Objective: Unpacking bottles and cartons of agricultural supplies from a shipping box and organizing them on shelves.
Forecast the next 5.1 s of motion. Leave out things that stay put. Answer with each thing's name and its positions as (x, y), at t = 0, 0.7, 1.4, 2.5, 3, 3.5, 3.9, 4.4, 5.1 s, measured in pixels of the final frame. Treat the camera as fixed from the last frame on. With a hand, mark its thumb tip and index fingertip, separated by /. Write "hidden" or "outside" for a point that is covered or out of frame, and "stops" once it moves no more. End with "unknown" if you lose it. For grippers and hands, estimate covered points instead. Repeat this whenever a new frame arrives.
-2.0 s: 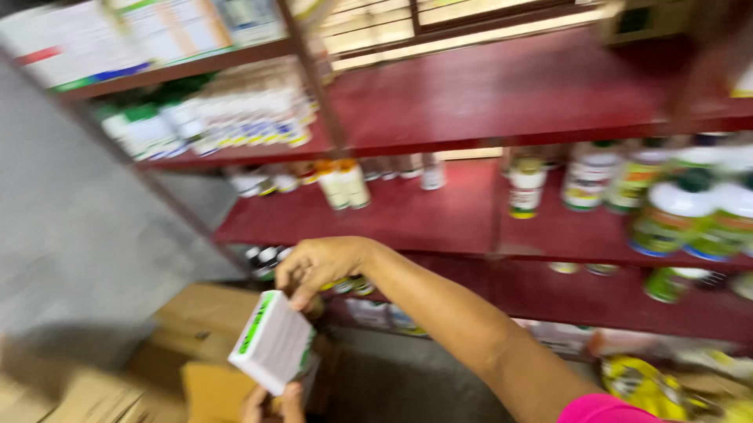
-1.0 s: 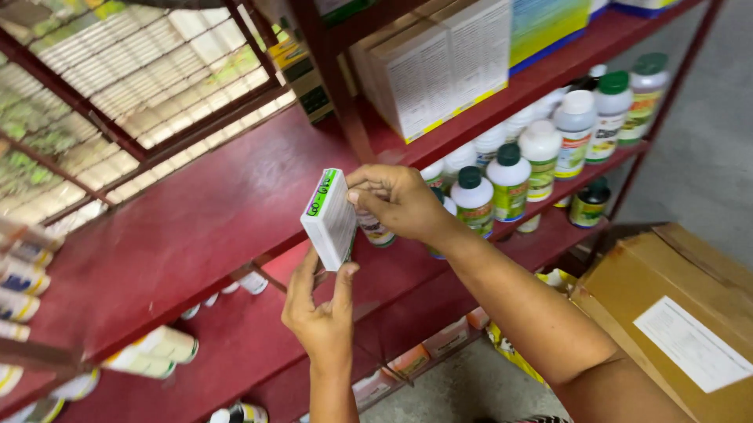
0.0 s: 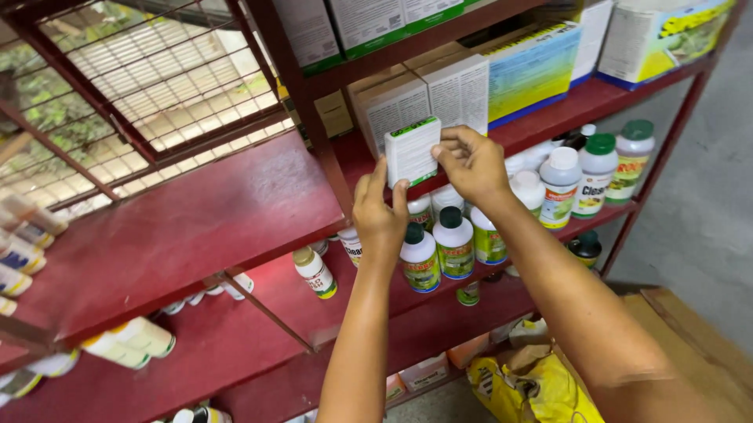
small white and green carton: (413, 152) (392, 154) (387, 155) hidden hidden hidden hidden hidden hidden
left hand: (403, 181)/(381, 156) (383, 169)/(367, 154) (378, 174)/(349, 155) outside outside outside outside outside outside
right hand: (434, 149)/(436, 136) (417, 148)/(420, 138) (413, 152)/(422, 133) outside outside outside outside outside outside

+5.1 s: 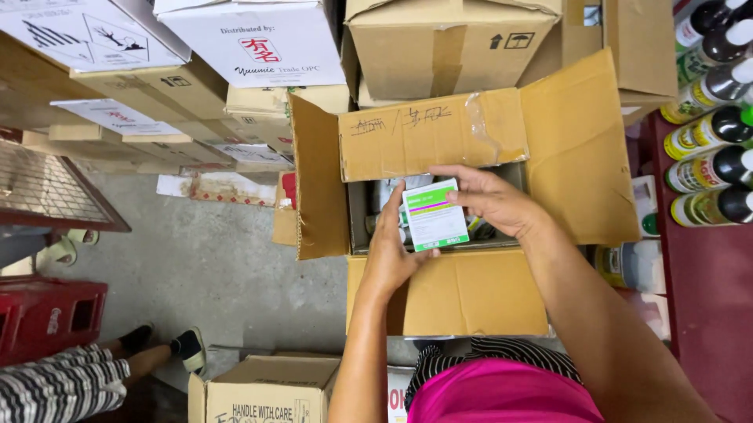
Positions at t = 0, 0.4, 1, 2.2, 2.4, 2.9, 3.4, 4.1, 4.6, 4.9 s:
small white and green carton: (435, 215) (458, 207) (669, 265) hidden hidden hidden hidden hidden hidden hidden
left hand: (438, 258)/(399, 184) (450, 234)/(422, 179) (617, 283)/(617, 225) unknown
right hand: (448, 196)/(430, 174) (492, 187)/(474, 159) (749, 292)/outside unknown

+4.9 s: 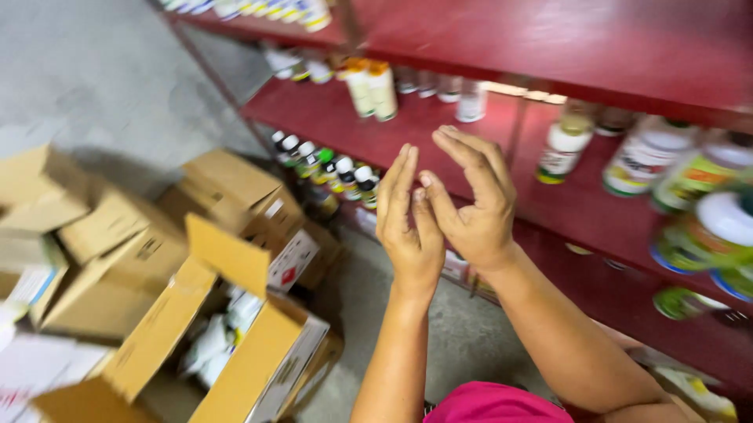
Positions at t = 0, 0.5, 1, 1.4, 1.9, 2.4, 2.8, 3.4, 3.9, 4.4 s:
small white and green carton: hidden hidden hidden hidden hidden hidden (169, 377) (159, 338) (207, 268) (337, 193)
left hand: (417, 187)/(411, 150) (205, 294)/(185, 276) (130, 397)/(103, 385) (197, 393)/(179, 388) (242, 378)/(230, 379) (205, 393)/(189, 394) (180, 392)/(130, 404) (179, 360)/(135, 352) (195, 303)/(201, 286) (320, 224)/(315, 205)
right hand: (431, 174)/(441, 135) (208, 278)/(191, 264) (125, 386)/(107, 376) (209, 384)/(192, 374) (234, 370)/(219, 356) (237, 362)/(228, 364) (183, 367)/(158, 379) (146, 303)/(134, 307) (224, 260)/(219, 253) (360, 197)/(354, 171)

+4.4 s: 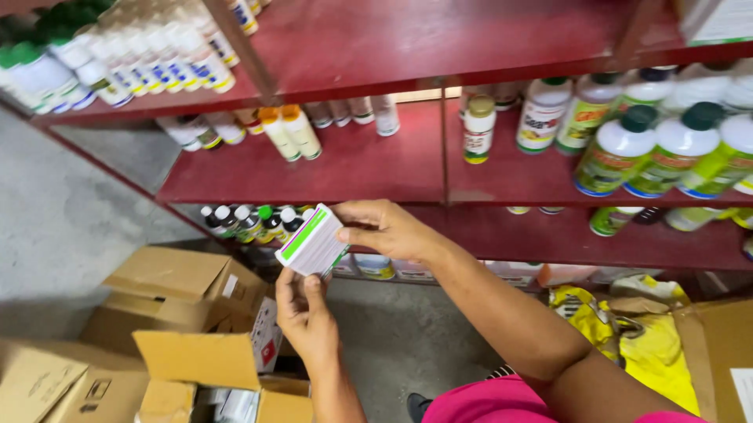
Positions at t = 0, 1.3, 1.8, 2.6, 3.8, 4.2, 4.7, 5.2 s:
small white and green carton: (314, 243) outside outside outside hidden hidden hidden hidden
left hand: (309, 278)/(296, 263) outside outside outside (468, 189)/(467, 157) (289, 366)/(268, 356) outside outside
right hand: (339, 238)/(322, 217) outside outside outside (473, 155)/(470, 133) (275, 341)/(245, 351) outside outside

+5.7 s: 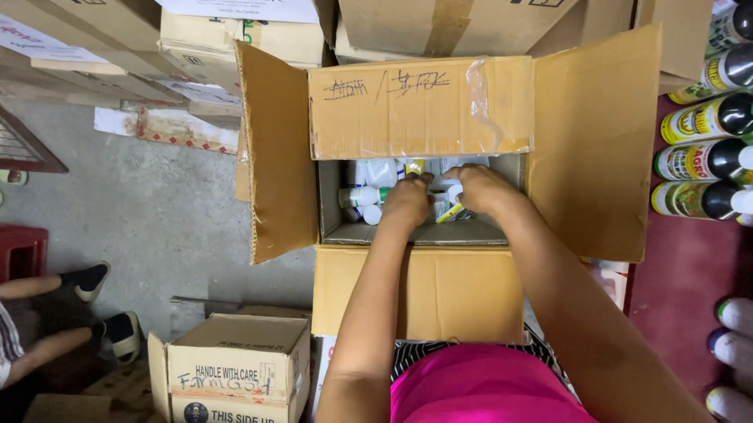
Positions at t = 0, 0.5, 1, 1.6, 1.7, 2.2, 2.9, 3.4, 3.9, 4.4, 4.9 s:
left hand: (429, 198)/(430, 176) (418, 199)/(416, 200) (428, 212)/(429, 200) (423, 164)/(417, 153) (428, 138)/(421, 134) outside outside unknown
right hand: (460, 199)/(445, 174) (437, 200)/(427, 195) (453, 211)/(443, 204) (448, 183)/(443, 179) (444, 169)/(442, 165) outside outside outside unknown

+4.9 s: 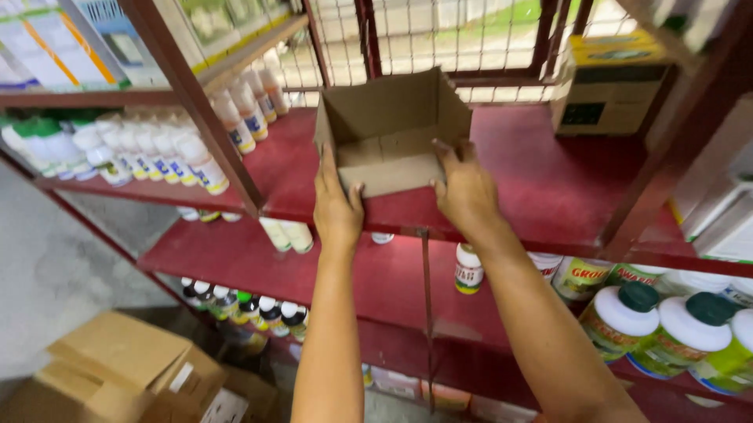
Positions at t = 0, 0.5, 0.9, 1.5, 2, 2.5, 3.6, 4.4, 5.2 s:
left hand: (361, 184)/(326, 145) (356, 183)/(319, 142) (330, 247)/(313, 216) outside outside outside outside outside outside
right hand: (434, 181)/(436, 142) (429, 181)/(431, 139) (344, 232)/(342, 204) outside outside outside outside outside outside

